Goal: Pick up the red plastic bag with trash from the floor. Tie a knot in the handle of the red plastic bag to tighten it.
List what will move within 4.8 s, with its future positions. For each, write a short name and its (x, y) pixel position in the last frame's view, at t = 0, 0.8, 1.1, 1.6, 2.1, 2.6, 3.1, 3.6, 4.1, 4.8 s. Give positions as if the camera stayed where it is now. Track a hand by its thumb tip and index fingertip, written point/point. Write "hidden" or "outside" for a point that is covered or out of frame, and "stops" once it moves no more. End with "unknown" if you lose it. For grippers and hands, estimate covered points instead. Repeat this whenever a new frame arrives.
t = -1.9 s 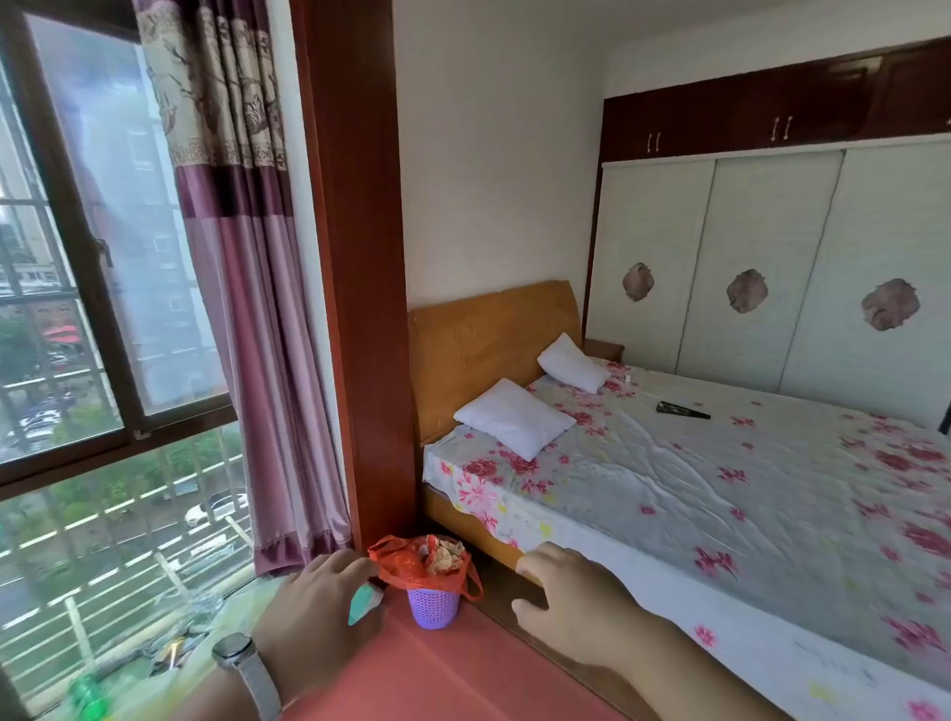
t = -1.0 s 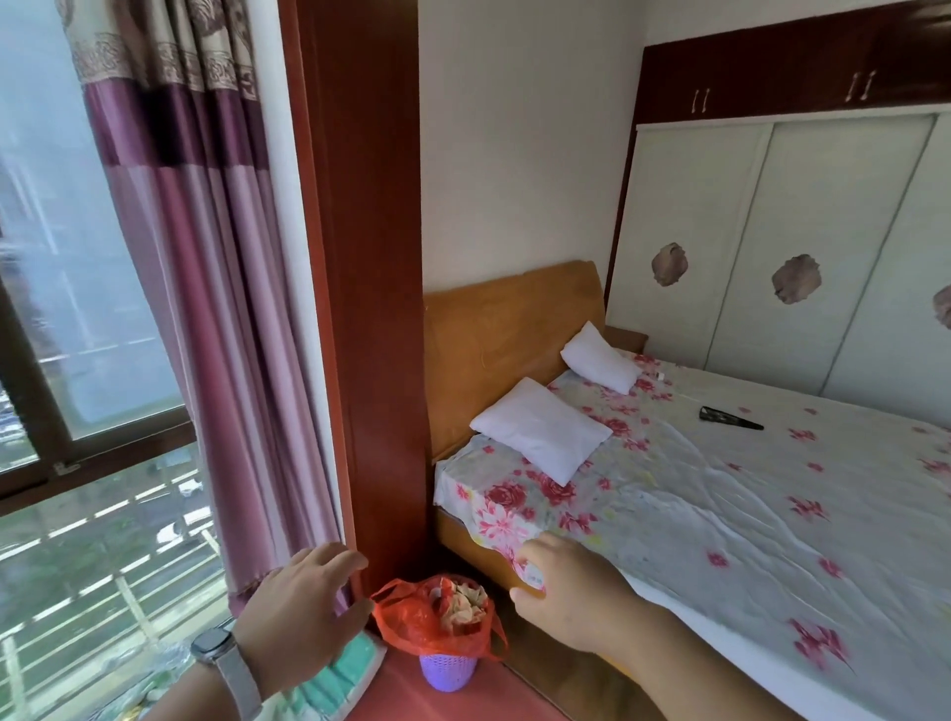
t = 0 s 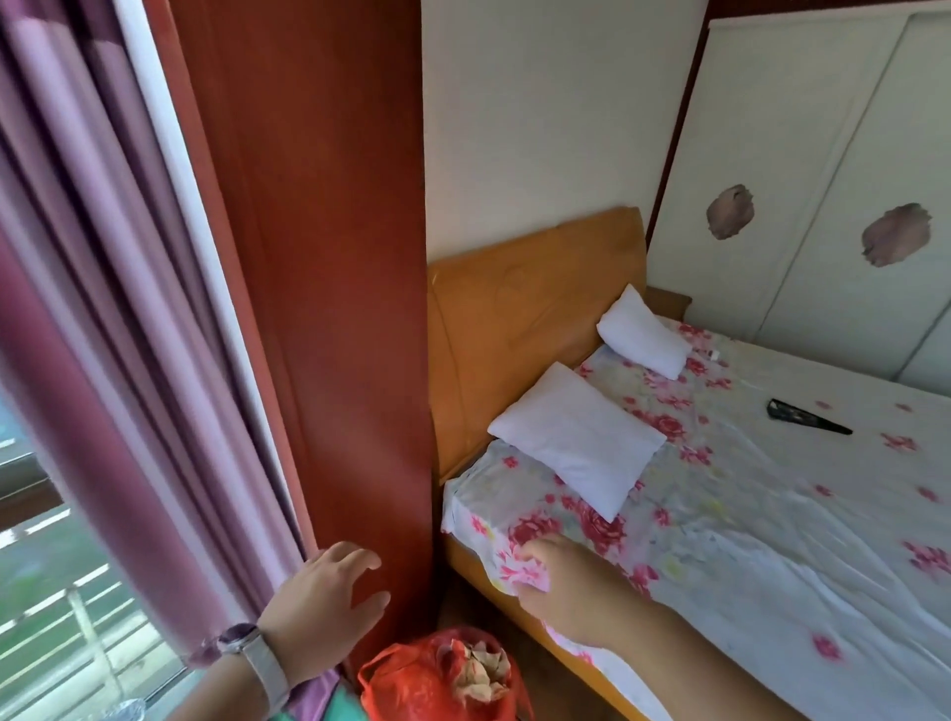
red plastic bag with trash: (444, 681) (444, 681) (444, 681) (444, 681) (457, 680) (466, 640) (462, 632) (464, 618) (474, 594) (476, 499)
left hand: (387, 589)/(386, 556) (390, 639)/(380, 660) (399, 704)/(398, 708) (391, 702)/(387, 716) (403, 683)/(407, 691) (423, 626)/(418, 626) (433, 615)/(428, 624) (457, 617)/(460, 620) (458, 568)/(469, 573) (462, 443)/(469, 451)
right hand: (513, 577)/(515, 543) (487, 619)/(490, 629) (500, 684)/(504, 691) (509, 695)/outside outside/(518, 712) (523, 664)/(522, 653) (504, 646)/(507, 638) (492, 616)/(489, 617) (496, 578)/(491, 581) (511, 470)/(507, 473)

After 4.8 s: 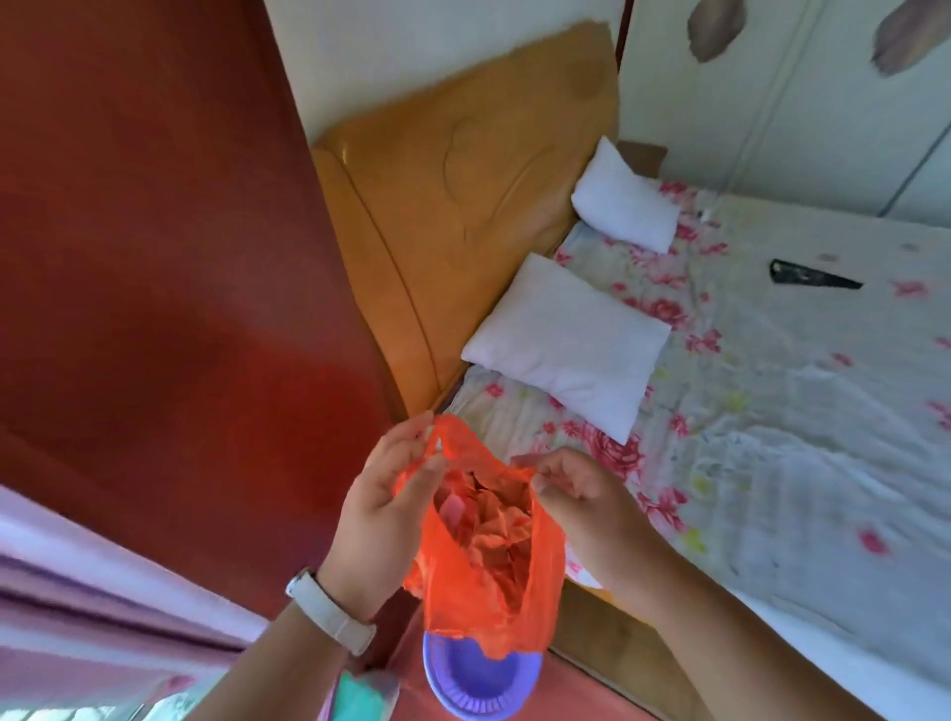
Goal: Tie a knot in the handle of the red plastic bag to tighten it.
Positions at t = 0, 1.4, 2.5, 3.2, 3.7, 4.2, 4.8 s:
red plastic bag with trash: (484, 553) (440, 617) (364, 645) (211, 665) (190, 698) (306, 604) (317, 561)
left hand: (441, 460)/(456, 469) (500, 293)/(606, 364) (485, 251)/(524, 323) unknown
right hand: (532, 481)/(528, 492) (466, 124)/(469, 149) (486, 274)/(444, 248) outside (184, 325)/(73, 302) (398, 119)/(312, 113) (372, 192)/(344, 181)

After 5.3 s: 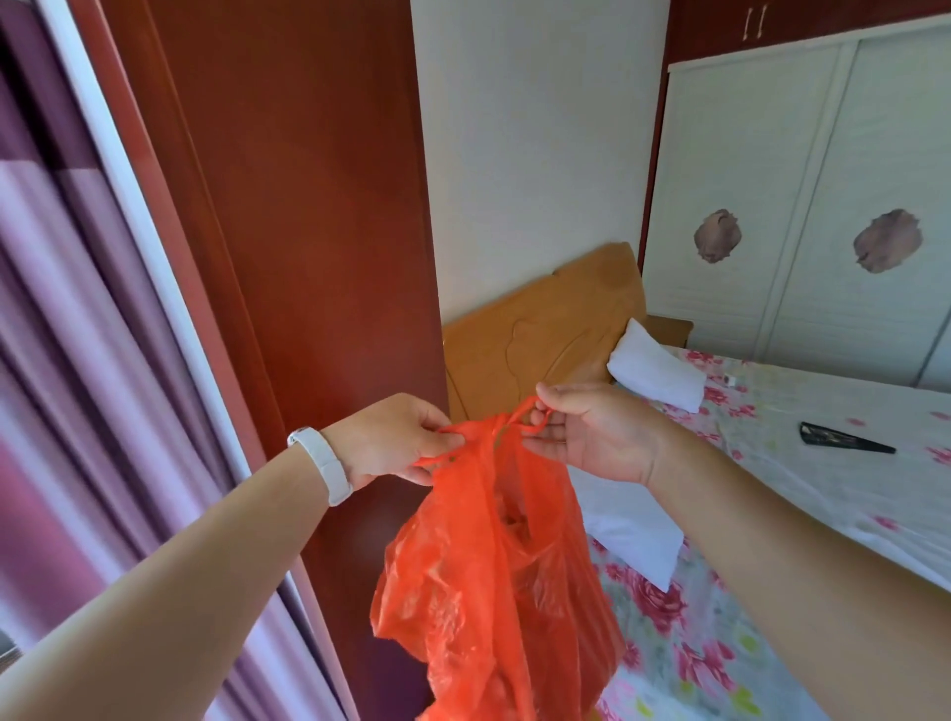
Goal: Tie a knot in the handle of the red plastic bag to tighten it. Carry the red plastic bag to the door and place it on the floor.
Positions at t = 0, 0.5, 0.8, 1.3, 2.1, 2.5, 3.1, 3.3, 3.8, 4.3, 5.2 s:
red plastic bag with trash: (493, 580) (480, 556) (489, 567) (547, 569) (577, 593) (582, 637) (553, 650) (553, 652) (546, 691) outside hidden
left hand: (462, 440)/(459, 457) (415, 378)/(440, 369) (403, 427)/(403, 430) (401, 452)/(399, 450) (574, 387)/(572, 399) (580, 380)/(585, 398) (586, 411)/(586, 428) (587, 406)/(590, 425) (642, 434)/(643, 446) outside unknown
right hand: (530, 392)/(534, 406) (560, 373)/(560, 384) (598, 410)/(606, 408) (733, 462)/(741, 453) (649, 400)/(659, 414) (581, 398)/(578, 406) (580, 394)/(572, 400) (566, 485)/(566, 455) (570, 597)/(580, 585) outside unknown

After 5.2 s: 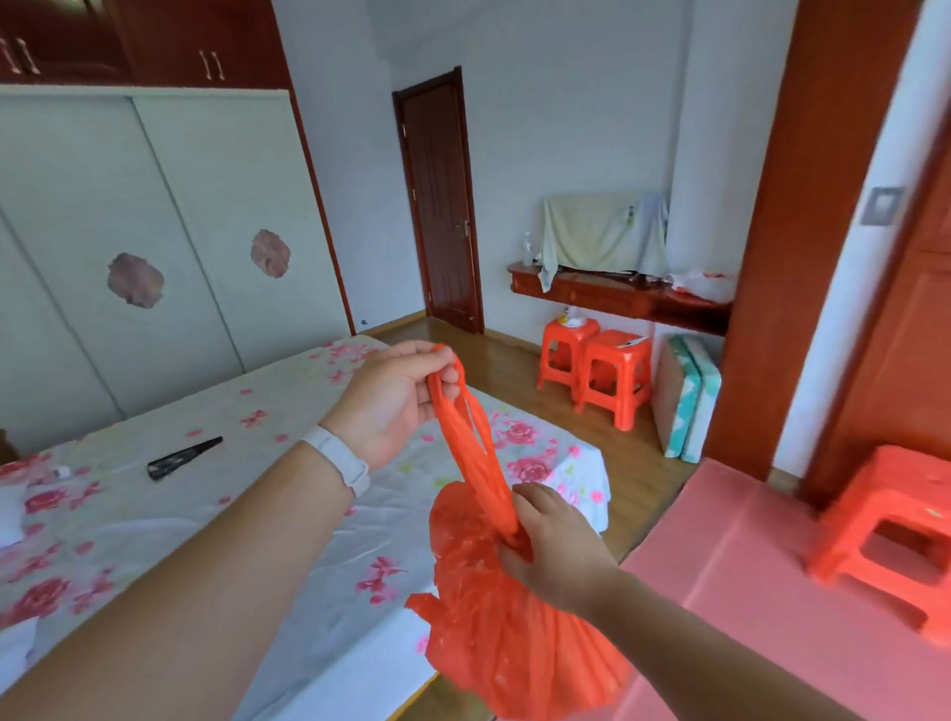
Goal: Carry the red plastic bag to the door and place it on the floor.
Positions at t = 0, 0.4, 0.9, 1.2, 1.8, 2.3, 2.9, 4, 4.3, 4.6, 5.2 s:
red plastic bag with trash: (513, 617) (566, 515) (636, 404) (698, 390) (771, 332) (701, 298) (667, 272) (590, 254) (553, 246) (535, 246) (508, 235)
left hand: (452, 354)/(453, 361) (553, 326)/(554, 330) (639, 268)/(638, 269) (706, 265)/(708, 265) (766, 226)/(767, 225) (689, 220)/(689, 220) (655, 209)/(655, 208) (583, 207)/(585, 206) (548, 202)/(549, 202) (525, 206)/(526, 205) (498, 199)/(498, 199)
right hand: (497, 547)/(504, 507) (569, 487)/(572, 450) (652, 401)/(663, 375) (710, 382)/(716, 362) (763, 328)/(763, 312) (699, 296)/(699, 286) (666, 272)/(664, 265) (585, 262)/(581, 258) (551, 252)/(548, 249) (533, 252)/(529, 248) (504, 239)/(500, 236)

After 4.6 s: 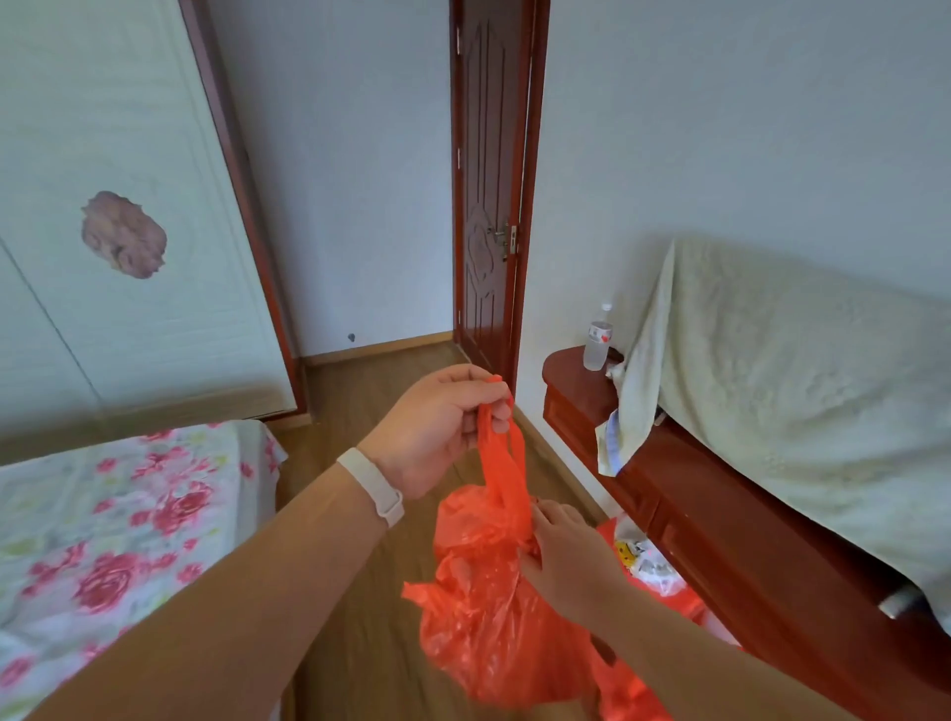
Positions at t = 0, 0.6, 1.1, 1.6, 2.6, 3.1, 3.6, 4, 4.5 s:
red plastic bag with trash: (498, 602) (490, 380) (442, 331) (403, 284) (451, 251) (455, 251) (473, 275) (492, 306) (507, 352)
left hand: (506, 390)/(506, 393) (486, 257)/(486, 256) (442, 234)/(441, 233) (397, 207)/(397, 206) (455, 199)/(455, 198) (472, 210)/(471, 210) (493, 246)/(492, 244) (502, 303)/(500, 305) (509, 348)/(509, 352)
right hand: (517, 545)/(517, 503) (495, 368)/(494, 350) (454, 329)/(454, 315) (424, 289)/(429, 277) (464, 263)/(468, 256) (471, 269)/(480, 263) (481, 295)/(494, 294) (492, 312)/(502, 315) (496, 333)/(506, 336)

